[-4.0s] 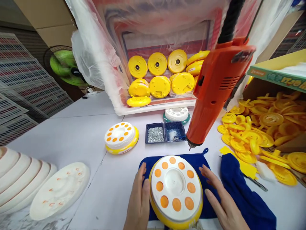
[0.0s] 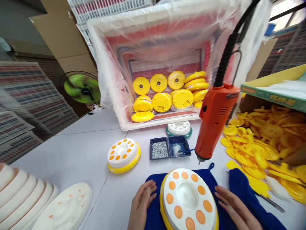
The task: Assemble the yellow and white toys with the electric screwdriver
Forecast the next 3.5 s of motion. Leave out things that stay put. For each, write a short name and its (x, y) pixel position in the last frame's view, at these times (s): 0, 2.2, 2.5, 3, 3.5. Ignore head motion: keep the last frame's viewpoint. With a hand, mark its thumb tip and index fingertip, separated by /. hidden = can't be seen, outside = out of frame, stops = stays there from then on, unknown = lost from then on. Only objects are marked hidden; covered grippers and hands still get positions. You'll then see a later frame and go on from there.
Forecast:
yellow round cap with stem: hidden (270, 183) (228, 197) (187, 196) (186, 192)

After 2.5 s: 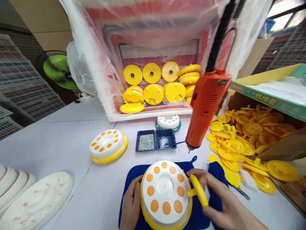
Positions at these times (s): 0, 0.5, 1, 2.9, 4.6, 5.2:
yellow and white toy with orange dots: (166, 193) (164, 196) (165, 193) (163, 186) stops
yellow round cap with stem: (198, 190) (164, 189) (163, 186) (163, 183) stops
orange electric screwdriver: (206, 109) (206, 109) (206, 109) (206, 109) hidden (211, 156)
left hand: (139, 182)/(143, 178) (139, 184)/(145, 179) (139, 184)/(145, 179) (150, 138)/(148, 138) (178, 202)/(176, 208) (181, 203)/(179, 208)
right hand: (200, 206)/(195, 189) (167, 204)/(153, 180) (168, 195)/(160, 181) (204, 149)/(201, 148) unknown

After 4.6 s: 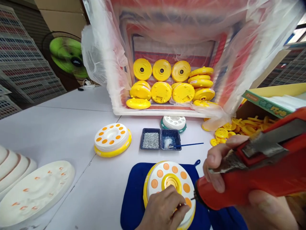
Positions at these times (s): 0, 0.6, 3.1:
left hand: (187, 206)/(185, 212) (194, 208)/(187, 211) (137, 189)/(140, 184)

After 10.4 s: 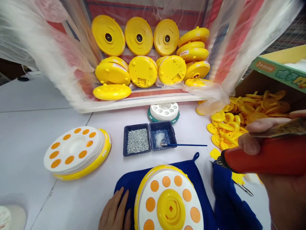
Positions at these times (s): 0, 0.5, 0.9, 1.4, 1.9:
yellow and white toy with orange dots: (170, 206) (170, 206) (171, 210) (174, 227) outside
yellow round cap with stem: (171, 210) (171, 210) (173, 207) (174, 211) (176, 217)

